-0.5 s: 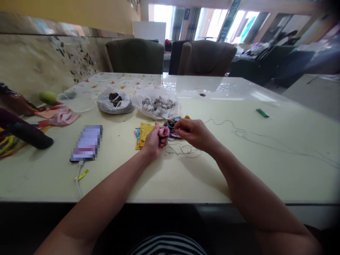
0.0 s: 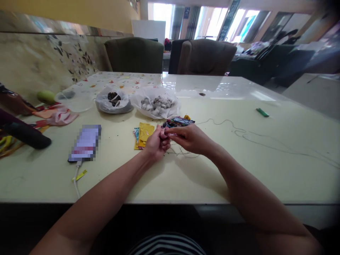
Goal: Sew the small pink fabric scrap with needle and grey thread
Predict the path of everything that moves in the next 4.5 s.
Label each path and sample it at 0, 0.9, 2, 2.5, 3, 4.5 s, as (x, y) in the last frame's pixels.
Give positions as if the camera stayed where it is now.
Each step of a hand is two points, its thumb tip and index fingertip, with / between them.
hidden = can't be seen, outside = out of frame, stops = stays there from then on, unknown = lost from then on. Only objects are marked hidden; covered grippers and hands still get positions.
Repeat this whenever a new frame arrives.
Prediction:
small pink fabric scrap: (164, 132) (162, 133) (163, 133) (162, 133) (169, 126) (170, 126)
left hand: (160, 122)/(164, 133) (157, 120)/(163, 132) (159, 117)/(164, 131) (159, 118)/(164, 132) (171, 123)/(172, 124) (178, 128)/(173, 130)
right hand: (171, 136)/(166, 136) (170, 134)/(166, 135) (170, 137)/(162, 136) (167, 139)/(162, 138) (170, 129)/(168, 133) (172, 124)/(176, 129)

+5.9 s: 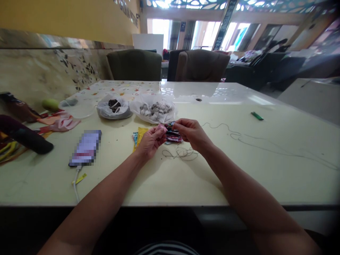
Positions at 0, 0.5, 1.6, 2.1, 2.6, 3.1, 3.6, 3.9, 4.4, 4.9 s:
small pink fabric scrap: (161, 130) (159, 129) (139, 121) (148, 124) (167, 130) (169, 132) (169, 133) (169, 134) (170, 136) (175, 135)
long grey thread: (226, 126) (226, 127) (221, 131) (224, 147) (233, 135) stops
sewing needle: (172, 125) (173, 125) (236, 101) (232, 107) (174, 130) (177, 129) (174, 130) (174, 131) (173, 133) hidden
left hand: (167, 127)/(163, 130) (165, 126)/(160, 129) (146, 119)/(141, 119) (156, 122)/(148, 122) (176, 132)/(169, 127) (171, 127)/(170, 128) (172, 127)/(170, 128) (173, 128)/(172, 129) (175, 129)/(172, 129) (172, 128)/(171, 126)
right hand: (172, 125)/(174, 129) (174, 124)/(177, 128) (236, 96)/(238, 103) (222, 109)/(219, 110) (175, 136)/(173, 133) (180, 130)/(179, 132) (177, 133)/(173, 134) (175, 134)/(173, 134) (174, 136)/(173, 138) (182, 134)/(182, 136)

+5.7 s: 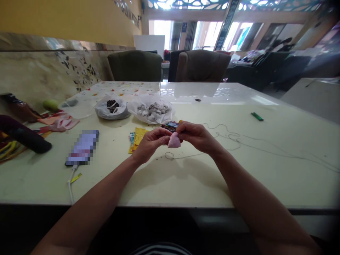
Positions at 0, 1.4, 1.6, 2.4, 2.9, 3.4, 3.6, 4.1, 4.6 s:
left hand: (171, 137)/(172, 136) (172, 146)/(165, 145) (171, 143)/(166, 144) (171, 137)/(169, 140) (173, 138)/(171, 139) (173, 141)/(171, 142) (173, 142)/(171, 142) (174, 142)/(173, 142) (174, 141)/(173, 140)

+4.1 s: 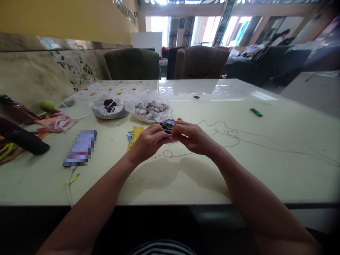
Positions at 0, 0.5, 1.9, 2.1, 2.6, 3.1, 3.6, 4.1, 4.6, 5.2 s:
left hand: (171, 140)/(170, 139) (171, 139)/(170, 138) (161, 127)/(163, 131) (165, 131)/(164, 135) (163, 131)/(163, 129) (165, 134)/(168, 131) (165, 136)/(164, 139) (166, 136)/(162, 138) (168, 136)/(167, 135) (167, 140)/(169, 140)

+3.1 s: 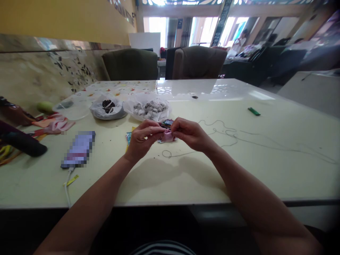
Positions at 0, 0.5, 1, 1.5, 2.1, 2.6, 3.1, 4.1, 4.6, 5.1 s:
left hand: (164, 134)/(166, 131) (163, 136)/(163, 139) (164, 136)/(160, 138) (167, 137)/(166, 135) (166, 140)/(168, 140) (166, 143)/(168, 146) (167, 140)/(169, 142) (168, 138)/(168, 140) (167, 138)/(165, 135) (166, 139)/(168, 138)

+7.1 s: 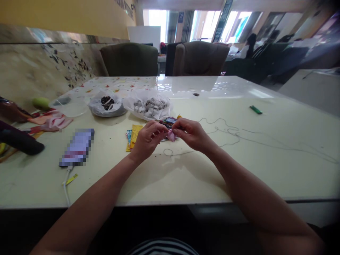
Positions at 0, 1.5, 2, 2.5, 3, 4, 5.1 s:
right hand: (173, 131)/(174, 133) (171, 132)/(173, 137) (173, 129)/(174, 130) (170, 132)/(171, 136) (172, 132)/(173, 135) (169, 132)/(170, 134) (168, 134)/(167, 133)

